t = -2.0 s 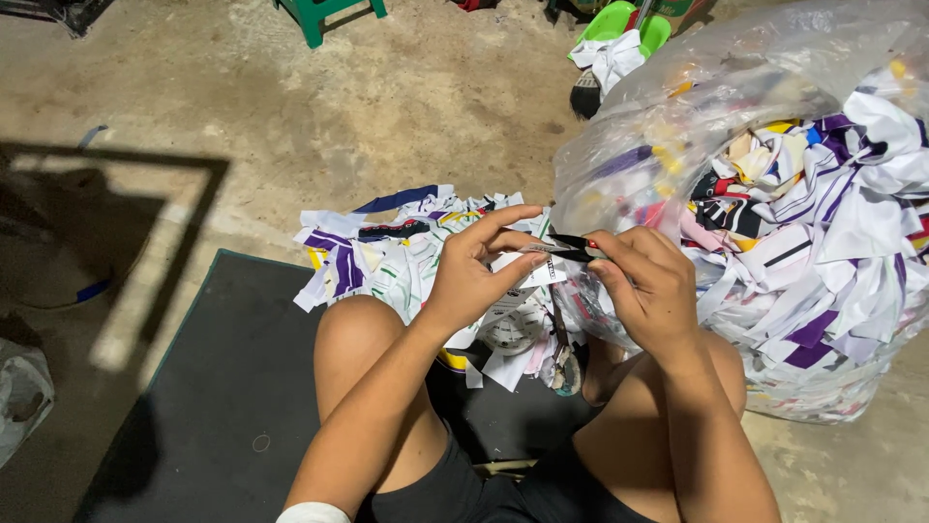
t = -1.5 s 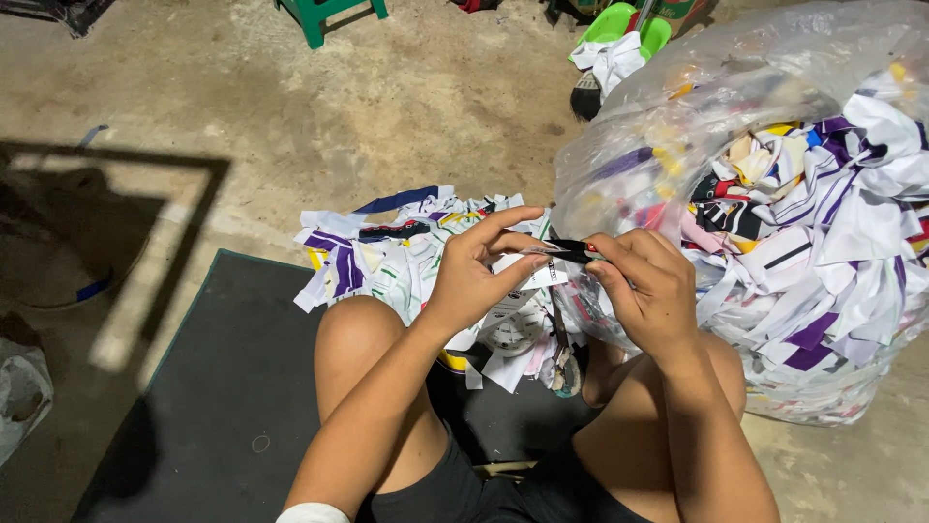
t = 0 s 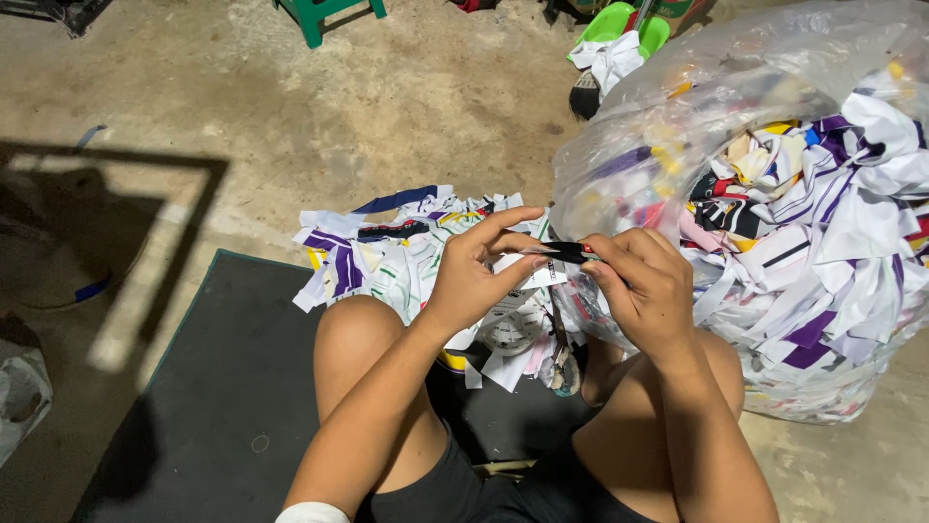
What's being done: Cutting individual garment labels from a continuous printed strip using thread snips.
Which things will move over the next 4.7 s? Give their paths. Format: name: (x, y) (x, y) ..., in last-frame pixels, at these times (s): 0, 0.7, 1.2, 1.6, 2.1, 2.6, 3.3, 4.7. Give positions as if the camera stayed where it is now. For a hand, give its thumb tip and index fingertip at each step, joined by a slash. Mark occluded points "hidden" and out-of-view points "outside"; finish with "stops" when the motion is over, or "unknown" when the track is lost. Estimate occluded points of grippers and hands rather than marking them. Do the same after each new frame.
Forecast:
black thread snips with red and green handles: (569, 251) (582, 241) (606, 231) (607, 236) (608, 239) (593, 250) (579, 237) (585, 242)
long white printed label strip: (533, 272) (534, 270) (533, 244) (533, 250) (540, 256) (532, 262) (535, 271) (540, 273)
left hand: (543, 261)/(544, 209) (543, 259)/(540, 209) (536, 229)/(527, 195) (547, 241)/(542, 210) (543, 239)/(543, 216) (546, 242)/(546, 232) (549, 244)/(556, 229) (550, 250)/(557, 238)
right hand: (588, 260)/(582, 241) (601, 252)/(590, 229) (563, 244)/(568, 234) (560, 238)/(568, 233) (567, 244)/(572, 234) (557, 248)/(562, 249) (594, 248)/(585, 222) (599, 248)/(593, 233)

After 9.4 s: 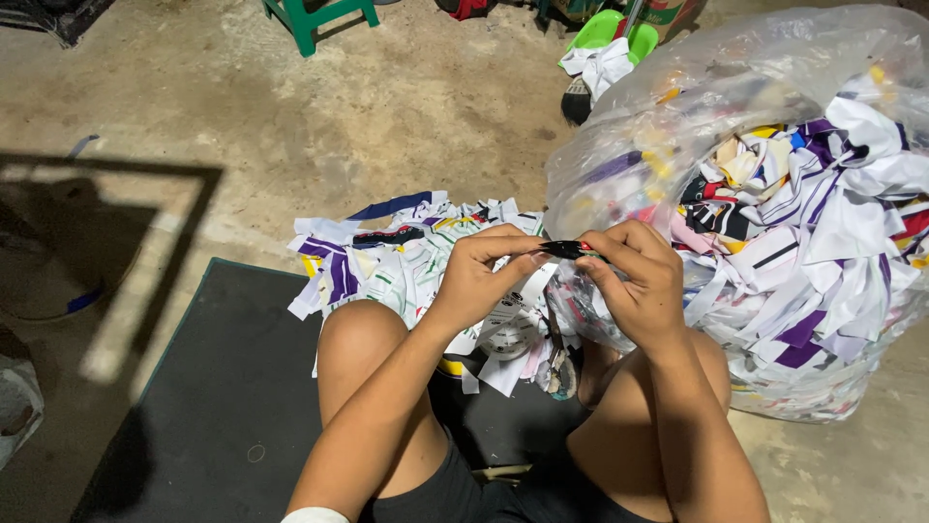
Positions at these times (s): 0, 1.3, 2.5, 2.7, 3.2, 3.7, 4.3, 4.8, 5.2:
black thread snips with red and green handles: (569, 250) (567, 251) (568, 252) (573, 248) (567, 251) (565, 251) (565, 251) (612, 261) (594, 256)
right hand: (581, 253)/(577, 237) (580, 258)/(578, 240) (580, 255)/(576, 243) (582, 251)/(576, 242) (577, 258)/(575, 242) (577, 257)/(574, 240) (577, 256)/(573, 241) (574, 257)/(573, 234) (560, 257)/(565, 260)

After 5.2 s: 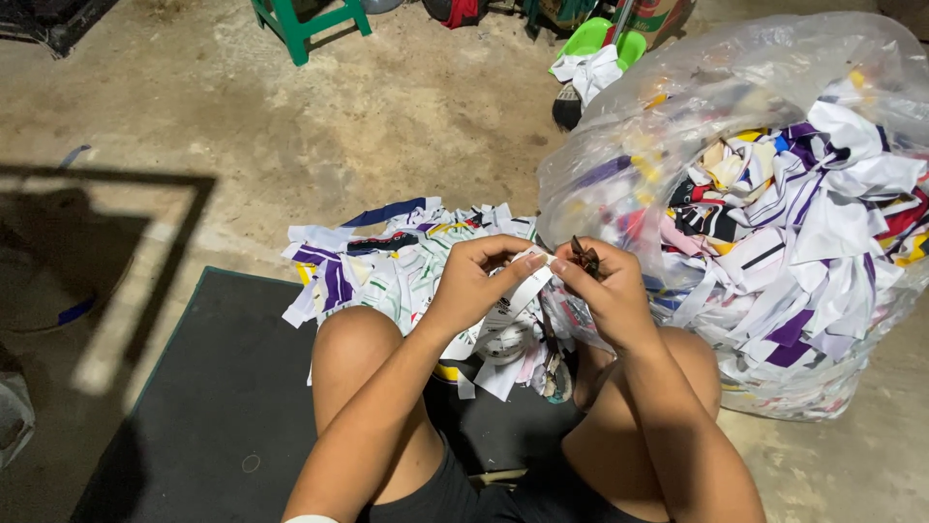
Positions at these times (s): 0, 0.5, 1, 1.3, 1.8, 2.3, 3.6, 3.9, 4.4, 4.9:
black thread snips with red and green handles: (585, 260) (603, 231) (524, 249) (525, 306) (544, 333) (510, 267) (602, 195) (576, 222) (575, 238) (753, 201)
long white printed label strip: (523, 282) (494, 258) (424, 295) (404, 310) (423, 305) (459, 298) (531, 225) (511, 256) (512, 266) (556, 218)
short white printed label piece: hidden (536, 264) (513, 284) (500, 329) (511, 339) hidden hidden hidden hidden hidden
left hand: (538, 259)/(541, 248) (495, 237)/(496, 201) (419, 250)/(421, 242) (403, 279)/(411, 270) (418, 290)/(426, 282) (459, 271)/(464, 264) (534, 239)/(529, 208) (520, 233)/(519, 223) (521, 244)/(520, 217) (443, 243)/(428, 186)
right hand: (552, 261)/(557, 264) (571, 239)/(575, 242) (515, 262)/(516, 265) (511, 303)/(511, 313) (532, 327)/(533, 333) (491, 261)/(486, 273) (549, 199)/(556, 198) (531, 230)/(536, 223) (537, 240)/(545, 235) (702, 184)/(719, 200)

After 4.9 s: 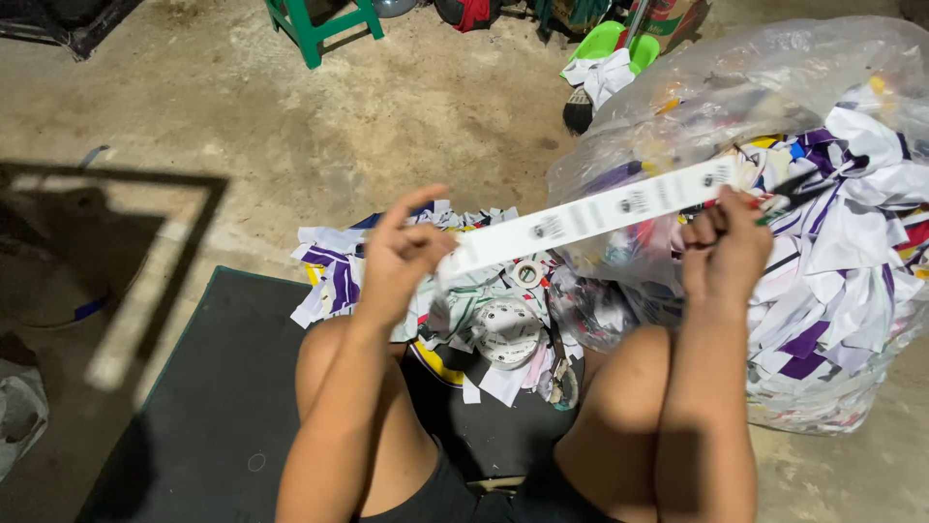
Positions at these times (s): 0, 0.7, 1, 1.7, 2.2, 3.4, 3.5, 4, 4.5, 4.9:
black thread snips with red and green handles: (769, 208) (887, 261) (878, 246) (901, 270) (906, 276) (685, 254) (684, 274) (709, 314) (638, 286) (706, 244)
long white printed label strip: (566, 222) (561, 220) (542, 207) (565, 225) (531, 274) (533, 327) (555, 344) (605, 339) (527, 254) (529, 237)
left hand: (452, 247)/(438, 189) (343, 238)/(325, 186) (318, 260)/(277, 195) (364, 310)/(287, 187) (269, 208)/(256, 200) (481, 341)/(509, 311) (501, 320)/(519, 279) (578, 327)/(603, 294) (416, 215)/(423, 177) (400, 239)/(382, 185)
right hand: (716, 190)/(734, 207) (829, 232)/(833, 245) (805, 223)/(818, 244) (848, 238)/(861, 252) (875, 274)/(854, 282) (656, 238)/(628, 230) (650, 261)/(621, 268) (652, 340)/(626, 344) (596, 297)/(601, 234) (647, 252)/(655, 228)

